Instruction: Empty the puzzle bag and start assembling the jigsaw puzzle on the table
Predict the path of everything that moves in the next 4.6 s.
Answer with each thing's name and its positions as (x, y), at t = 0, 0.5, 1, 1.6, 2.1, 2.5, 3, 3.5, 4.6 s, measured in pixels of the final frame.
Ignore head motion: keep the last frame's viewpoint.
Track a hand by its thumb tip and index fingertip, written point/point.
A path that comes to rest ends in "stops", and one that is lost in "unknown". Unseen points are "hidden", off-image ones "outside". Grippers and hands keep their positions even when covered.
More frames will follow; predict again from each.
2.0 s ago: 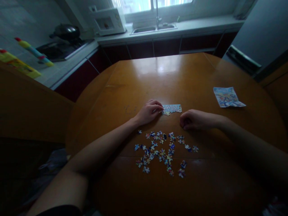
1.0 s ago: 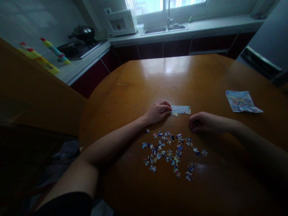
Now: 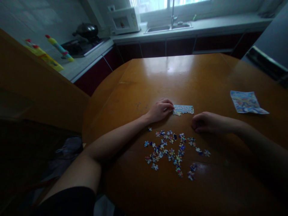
left hand: (173, 110)/(174, 111) (172, 109)/(173, 110) (173, 109)/(174, 111) (173, 109)/(174, 111) (173, 109)/(174, 111) (173, 109)/(174, 111) (165, 103)/(171, 103) (172, 109)/(174, 108) (171, 107)/(160, 110)
right hand: (195, 132)/(197, 132) (195, 132)/(197, 132) (180, 141)/(181, 143) (163, 151)/(165, 155) (165, 157)/(166, 161) (165, 176)/(167, 178) (189, 136)/(185, 136) (201, 121)/(198, 121) (200, 123)/(196, 125)

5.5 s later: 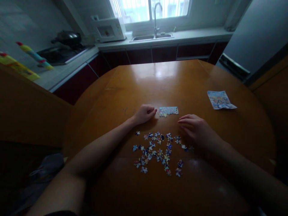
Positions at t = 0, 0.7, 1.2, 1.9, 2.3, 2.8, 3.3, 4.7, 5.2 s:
left hand: (157, 110)/(147, 114) (156, 112)/(147, 116) (156, 112)/(147, 117) (157, 113)/(148, 117) (157, 113)/(148, 117) (157, 113)/(148, 117) (157, 113)/(148, 118) (159, 114)/(159, 114) (159, 116)/(165, 112)
right hand: (182, 126)/(177, 125) (168, 157)/(163, 161) (175, 138)/(167, 139) (159, 152)/(159, 152) (163, 147)/(163, 147) (162, 149)/(163, 148) (164, 144)/(166, 148) (178, 118)/(175, 119) (174, 116)/(171, 111)

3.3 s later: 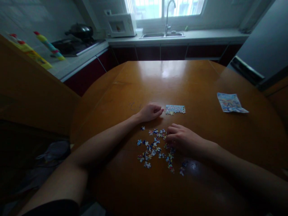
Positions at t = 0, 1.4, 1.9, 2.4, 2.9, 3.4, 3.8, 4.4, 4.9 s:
left hand: (164, 110)/(154, 114) (165, 111)/(165, 111) (165, 114)/(171, 110) stops
right hand: (169, 142)/(170, 146) (184, 117)/(181, 118) (181, 115)/(177, 109) (176, 119)/(173, 110) (187, 110)/(182, 105) (187, 112)/(182, 111) (184, 113)/(181, 112) (179, 114)/(179, 115) (178, 115)/(178, 117)

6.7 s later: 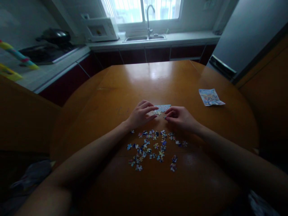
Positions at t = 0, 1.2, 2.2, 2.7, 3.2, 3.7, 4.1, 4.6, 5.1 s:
small pinkish jigsaw piece: (165, 116) (159, 116) (161, 113) stops
right hand: (165, 120)/(165, 116) (162, 119)/(162, 119) (165, 114)/(163, 116) (165, 113)/(163, 117) (169, 109)/(166, 111) (167, 112)/(163, 113) stops

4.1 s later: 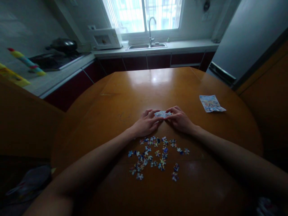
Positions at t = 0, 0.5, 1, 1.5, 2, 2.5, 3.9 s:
left hand: (158, 124)/(164, 119) (159, 123)/(165, 119) (159, 123)/(164, 119) (159, 123)/(165, 119) (159, 123)/(165, 119) (159, 124)/(164, 120) (157, 119)/(161, 114)
right hand: (168, 119)/(164, 121) (168, 118)/(163, 120) (168, 118)/(164, 120) (168, 119)/(164, 120) (168, 119)/(163, 120) (168, 118)/(164, 119) (171, 116)/(165, 114)

